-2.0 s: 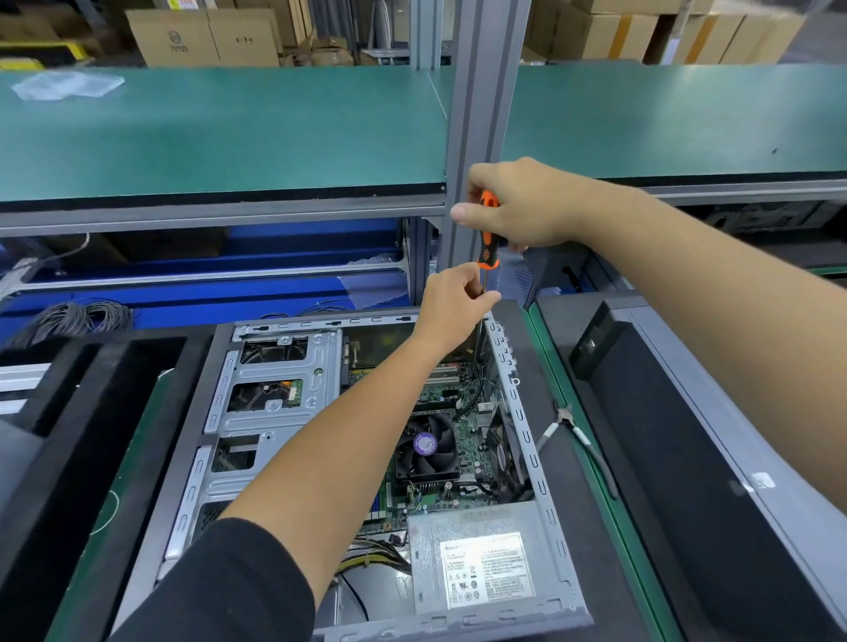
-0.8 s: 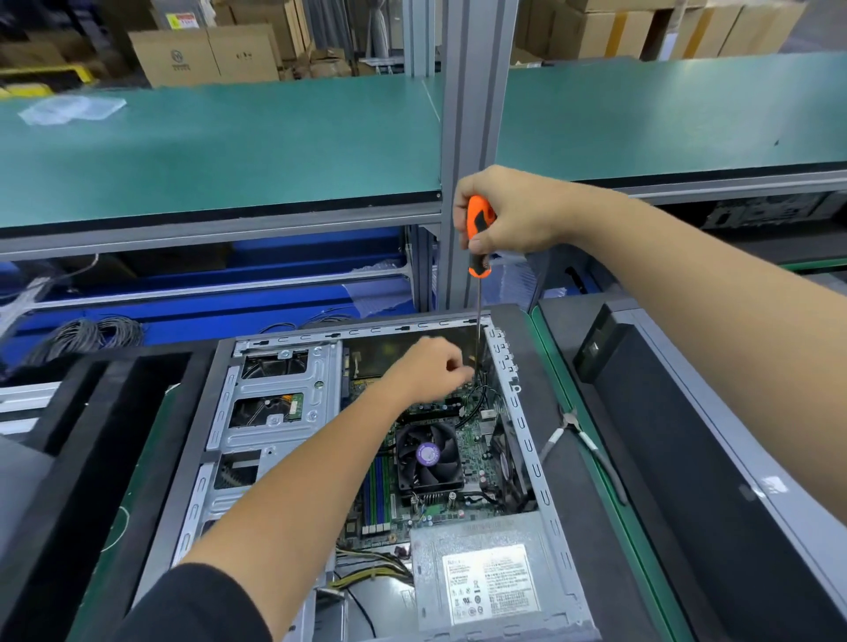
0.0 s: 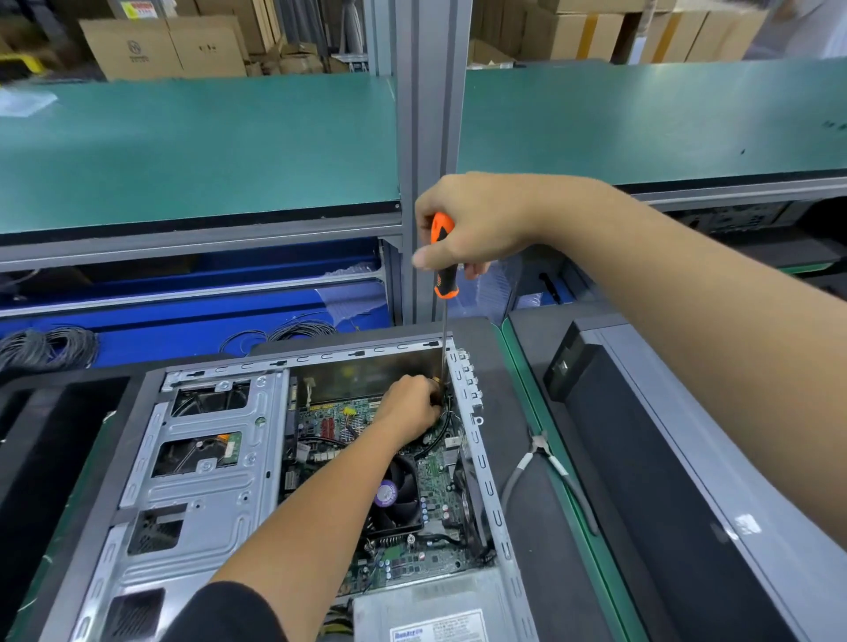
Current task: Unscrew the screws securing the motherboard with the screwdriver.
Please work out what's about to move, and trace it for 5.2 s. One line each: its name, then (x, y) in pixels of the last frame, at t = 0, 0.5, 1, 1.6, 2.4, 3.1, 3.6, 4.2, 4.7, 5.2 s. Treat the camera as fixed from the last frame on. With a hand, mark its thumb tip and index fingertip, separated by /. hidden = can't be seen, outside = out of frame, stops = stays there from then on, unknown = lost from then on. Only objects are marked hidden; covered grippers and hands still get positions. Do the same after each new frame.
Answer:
long screwdriver with orange and black handle: (446, 287) (446, 283) (441, 284) (421, 248) (274, 193) outside outside (21, 300) (429, 265) (447, 292)
left hand: (434, 406)/(437, 397) (442, 402)/(434, 401) (442, 400)/(430, 398) (422, 403)/(419, 413) (323, 449)/(322, 449) outside outside (177, 473)/(199, 483) (424, 394)/(417, 412) (427, 434)/(440, 418)
right hand: (420, 254)/(436, 248) (440, 256)/(429, 229) (412, 245)/(428, 227) (388, 212)/(426, 208) (192, 73)/(233, 107) outside outside outside (407, 231)/(422, 248) (437, 270)/(453, 270)

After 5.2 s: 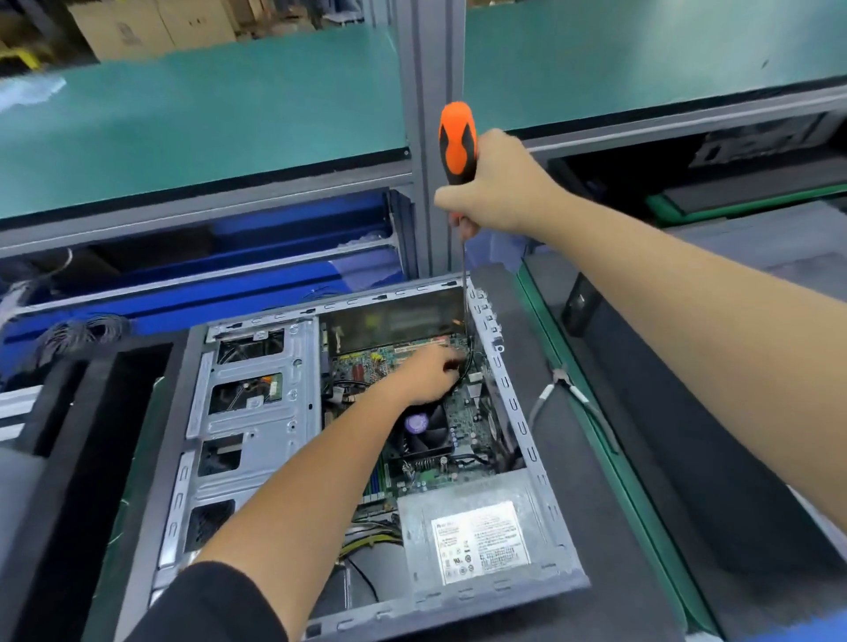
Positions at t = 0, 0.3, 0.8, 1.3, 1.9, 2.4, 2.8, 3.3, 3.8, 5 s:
long screwdriver with orange and black handle: (462, 218) (456, 231) (467, 237) (466, 236) (465, 243) (460, 244) (459, 244) (448, 245) (449, 233) (474, 244)
left hand: (451, 369)/(463, 356) (451, 379)/(456, 379) (456, 358)/(461, 351) (457, 357)/(457, 353) (456, 365)/(463, 363) stops
right hand: (451, 198)/(467, 195) (445, 214)/(467, 206) (456, 222)/(464, 225) (455, 221)/(470, 227) (453, 235)/(469, 240) (451, 241)/(467, 237) (450, 242)/(469, 238) (435, 243)/(454, 234) (434, 228)/(456, 216) (436, 197)/(476, 185)

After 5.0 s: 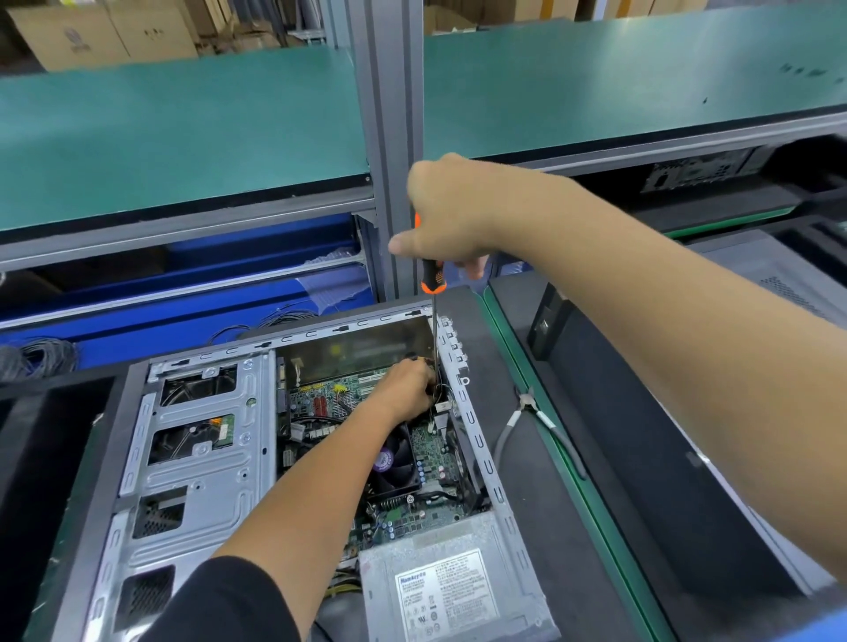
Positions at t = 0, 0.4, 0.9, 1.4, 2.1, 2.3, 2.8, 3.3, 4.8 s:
left hand: (419, 394)/(424, 393) (418, 395)/(426, 394) (408, 373)/(421, 373) (426, 315)/(445, 330) (445, 316)/(426, 329) (446, 319)/(429, 331) (456, 318)/(420, 331) (433, 319)/(450, 325) (453, 329)/(422, 334)
right hand: (393, 234)/(433, 223) (399, 251)/(437, 244) (446, 246)/(429, 272) (441, 259)/(412, 272) (459, 256)/(437, 275) (381, 259)/(401, 244) (393, 227)/(437, 230) (421, 266)/(394, 248) (391, 231)/(416, 229)

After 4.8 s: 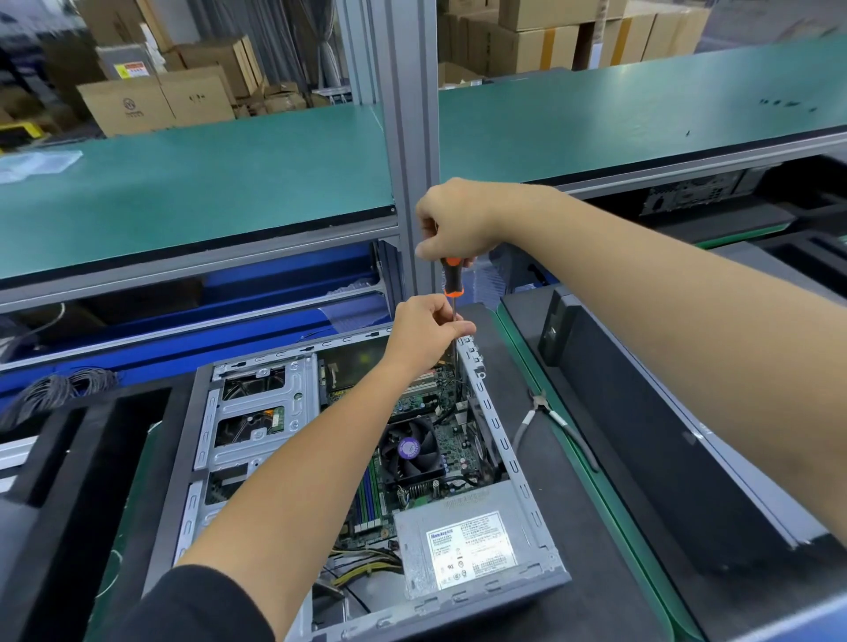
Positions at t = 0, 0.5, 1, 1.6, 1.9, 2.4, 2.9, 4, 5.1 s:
long screwdriver with orange and black handle: (454, 289) (452, 287) (448, 288) (449, 282) (453, 283) (452, 277) (448, 278) (420, 179) outside
left hand: (470, 328)/(443, 331) (456, 327)/(467, 330) (469, 330)/(437, 336) (443, 386)/(446, 385) (445, 397)/(449, 395) (449, 400)/(447, 399) (450, 399)/(445, 399) (345, 345)/(353, 347) (133, 585)/(133, 578)
right hand: (417, 244)/(437, 243) (437, 270)/(427, 255) (416, 247)/(441, 246) (451, 266)/(428, 256) (439, 265)/(431, 261) (428, 256)/(430, 233) (411, 235)/(437, 228) (409, 143)/(422, 154) outside

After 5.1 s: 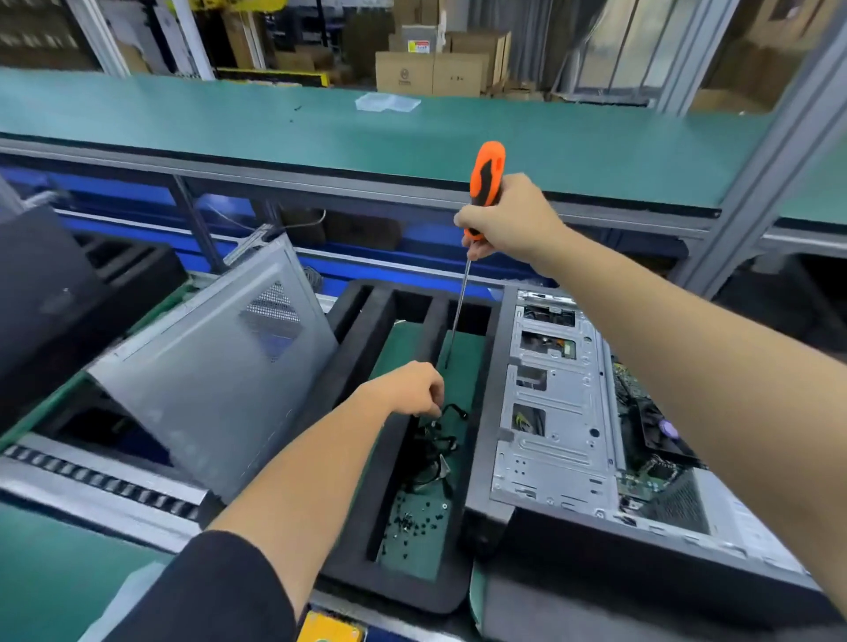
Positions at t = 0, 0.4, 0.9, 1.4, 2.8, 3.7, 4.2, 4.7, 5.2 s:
long screwdriver with orange and black handle: (472, 242) (493, 241) (740, 167) (838, 283) (820, 354) (828, 340) (840, 357) outside outside
left hand: (436, 414)/(436, 409) (455, 347)/(470, 351) (631, 306)/(655, 330) (716, 389)/(759, 419) (728, 446)/(741, 454) (747, 476)/(736, 470) (763, 482)/(758, 470) (748, 498)/(730, 480) (714, 477)/(708, 478)
right hand: (463, 218)/(475, 221) (484, 214)/(498, 216) (734, 131)/(760, 133) (809, 263)/outside (793, 348)/(837, 333) (812, 347)/(844, 329) (820, 363)/outside outside outside

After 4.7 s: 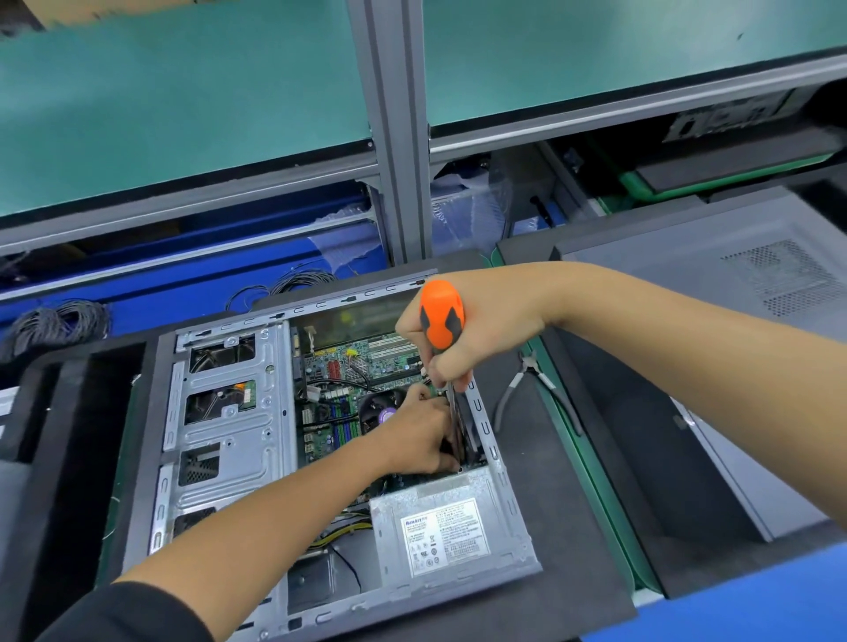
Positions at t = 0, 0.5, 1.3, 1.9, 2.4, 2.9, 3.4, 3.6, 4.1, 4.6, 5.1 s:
long screwdriver with orange and black handle: (447, 355) (456, 371) (446, 382) (451, 365) (446, 362) (455, 362) (452, 363) (450, 365) (450, 371) (438, 378) (442, 384)
left hand: (464, 459)/(456, 439) (437, 449)/(433, 453) (450, 455)/(427, 464) (461, 452)/(450, 440) (447, 434)/(440, 435) (458, 448)/(450, 444) (455, 445)/(446, 448) (454, 446)/(445, 447) (459, 450)/(447, 449) (448, 449)/(439, 439) (443, 439)/(437, 446)
right hand: (435, 363)/(454, 340) (449, 380)/(467, 353) (440, 394)/(457, 369) (439, 379)/(461, 355) (436, 373)/(454, 350) (443, 377)/(466, 348) (444, 381)/(463, 349) (442, 382)/(462, 355) (439, 383)/(459, 355) (424, 395)/(447, 358) (426, 398)/(449, 372)

